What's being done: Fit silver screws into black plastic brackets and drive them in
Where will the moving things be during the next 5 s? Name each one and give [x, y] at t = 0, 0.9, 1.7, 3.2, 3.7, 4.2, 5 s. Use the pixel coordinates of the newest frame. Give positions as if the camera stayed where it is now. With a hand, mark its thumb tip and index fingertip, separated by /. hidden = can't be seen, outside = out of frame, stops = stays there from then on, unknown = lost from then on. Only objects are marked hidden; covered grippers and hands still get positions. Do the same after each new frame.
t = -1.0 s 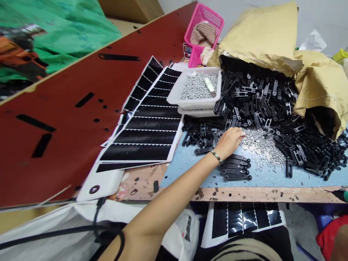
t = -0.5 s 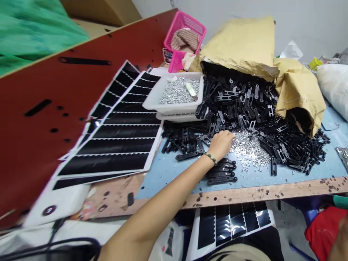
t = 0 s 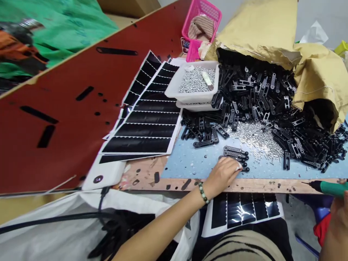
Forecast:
green electric screwdriver: [334, 188] [300, 149] [255, 133] hidden [258, 155] [265, 164] [258, 161]
left hand: [240, 170]/[240, 173] [237, 172]/[236, 147] stops
right hand: [344, 188]/outside [272, 145]/[277, 139] [232, 142]/[237, 136] unknown

